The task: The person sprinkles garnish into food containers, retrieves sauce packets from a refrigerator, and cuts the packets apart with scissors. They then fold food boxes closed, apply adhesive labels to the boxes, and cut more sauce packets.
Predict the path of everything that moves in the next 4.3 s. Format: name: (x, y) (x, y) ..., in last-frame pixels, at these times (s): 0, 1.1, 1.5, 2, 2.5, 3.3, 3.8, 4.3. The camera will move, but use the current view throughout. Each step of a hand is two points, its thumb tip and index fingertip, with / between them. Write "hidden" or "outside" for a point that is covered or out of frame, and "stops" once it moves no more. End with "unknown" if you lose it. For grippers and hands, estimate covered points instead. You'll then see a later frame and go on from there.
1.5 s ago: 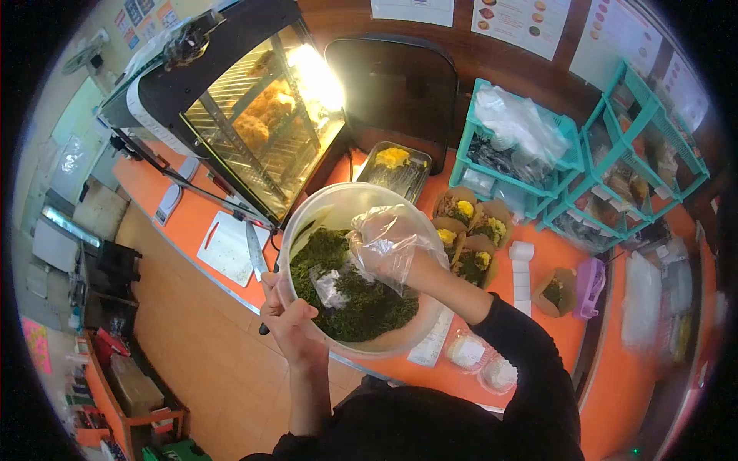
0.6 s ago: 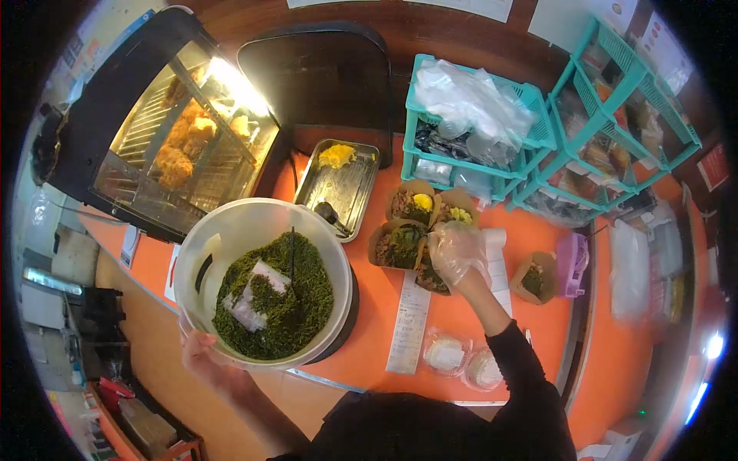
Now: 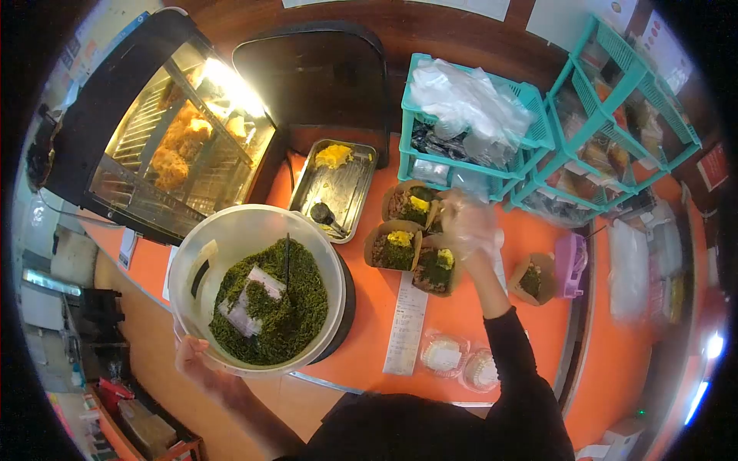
clear plastic tub of green garnish: (258, 290) (276, 297) (275, 283) (276, 274) (272, 294) (285, 324) (303, 305) (300, 299)
clear disposable plastic glove: (470, 226) (270, 287) (338, 256) (455, 216) (302, 260) (297, 269) (340, 257) (513, 240)
left hand: (193, 344)/(187, 322) (196, 337)/(194, 328) (206, 342)/(199, 334) (199, 324)/(204, 304) (228, 344)/(220, 313) (245, 374)/(241, 356) (246, 347)/(241, 317) (234, 350)/(220, 329)
right hand: (447, 206)/(448, 203) (297, 293)/(301, 295) (324, 250)/(327, 254) (438, 200)/(437, 197) (270, 270)/(277, 262) (270, 278)/(281, 270) (303, 251)/(317, 253) (488, 220)/(489, 220)

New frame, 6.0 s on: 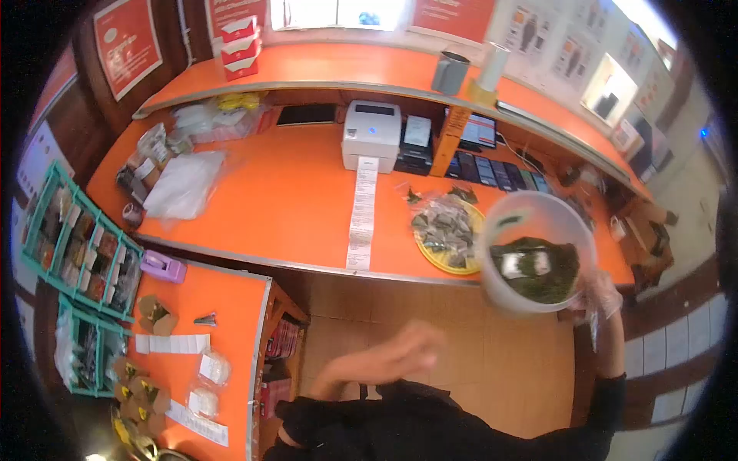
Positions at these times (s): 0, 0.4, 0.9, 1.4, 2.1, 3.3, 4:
clear plastic tub of green garnish: (535, 254) (542, 240) (536, 230) (536, 230) (536, 230) hidden hidden
clear disposable plastic glove: (600, 300) (585, 274) (534, 290) (291, 272) (251, 361) outside outside
left hand: (362, 405)/(376, 386) (246, 437)/(269, 418) (161, 377)/(177, 356) (326, 394)/(296, 334) (237, 378)/(239, 343) outside unknown
right hand: (573, 297)/(570, 301) (585, 254)/(580, 258) (542, 249)/(536, 251) (262, 236)/(296, 203) (238, 367)/(227, 340) (274, 432)/(271, 431) outside

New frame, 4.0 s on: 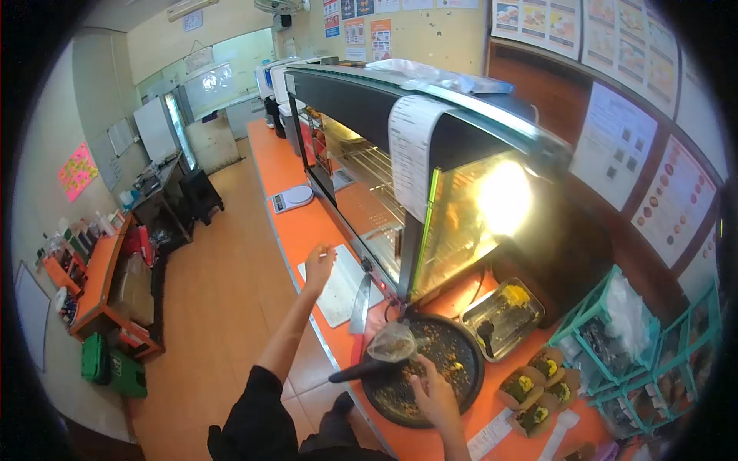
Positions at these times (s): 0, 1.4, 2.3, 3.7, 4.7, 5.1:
clear disposable plastic glove: (393, 342) (402, 350) (384, 209) hidden hidden hidden
left hand: (336, 251)/(335, 244) (305, 137)/(307, 139) (361, 200)/(353, 201) (459, 455)/(478, 443) outside/(470, 458) outside
right hand: (416, 380)/(424, 361) (408, 369)/(410, 372) (364, 231)/(374, 213) (521, 460)/(522, 455) (632, 412)/(636, 407) (639, 393)/(641, 391)

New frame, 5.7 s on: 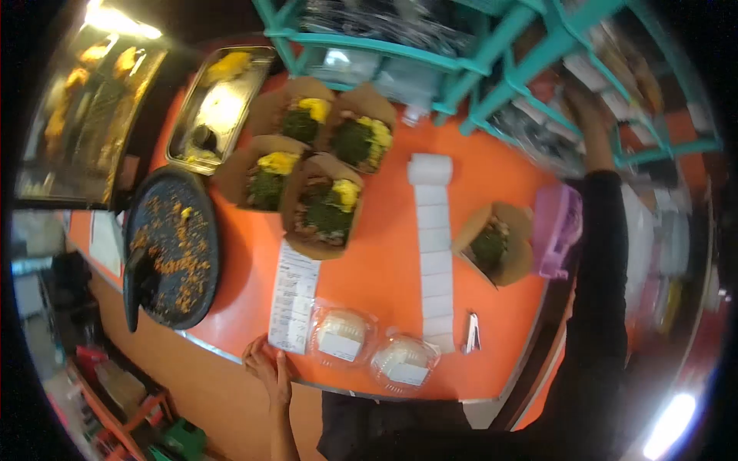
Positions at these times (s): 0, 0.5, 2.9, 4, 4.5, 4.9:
right hand: (562, 77)/(572, 75) (573, 91)/(586, 90) unknown

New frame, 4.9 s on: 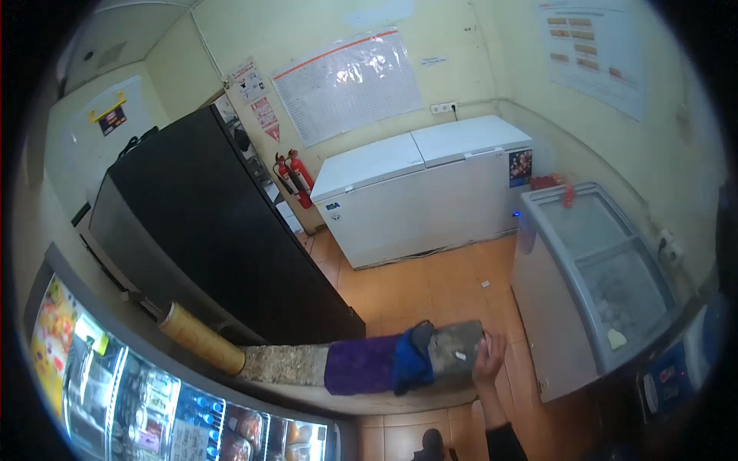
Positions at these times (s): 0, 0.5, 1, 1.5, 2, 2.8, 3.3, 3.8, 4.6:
glass refrigerator door: (161, 403) (165, 425) outside (247, 340) (239, 325) (277, 326) (287, 324) (283, 331) (224, 374)
left hand: (206, 454)/(199, 457) outside outside outside outside outside outside outside outside
right hand: (483, 339)/(484, 329) (482, 341)/(479, 331) (424, 417)/(419, 403) (351, 457)/(355, 411) (374, 387)/(381, 363) (431, 360)/(439, 343) (447, 358)/(452, 342) (428, 363)/(439, 345) outside/(350, 430)

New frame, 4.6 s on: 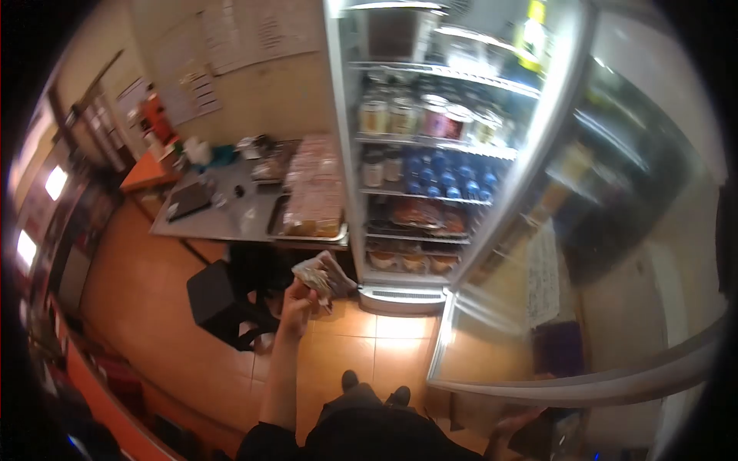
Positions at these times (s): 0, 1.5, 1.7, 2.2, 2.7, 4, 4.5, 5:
strip of brown sauce packets: (324, 277) (78, 317) (69, 307) (58, 280) (54, 279) (33, 286) stops
left hand: (315, 291)/(315, 268) (82, 326)/(80, 326) (76, 318)/(73, 318) (57, 278)/(59, 276) (52, 277)/(53, 276) (33, 283)/(34, 286) (34, 290)/(34, 294) (35, 290)/(35, 294)
right hand: (539, 412)/(552, 383) (73, 309)/(75, 307) (60, 300)/(62, 299) (56, 278)/(59, 278) (53, 281)/(55, 281) (34, 310)/(34, 311) unknown

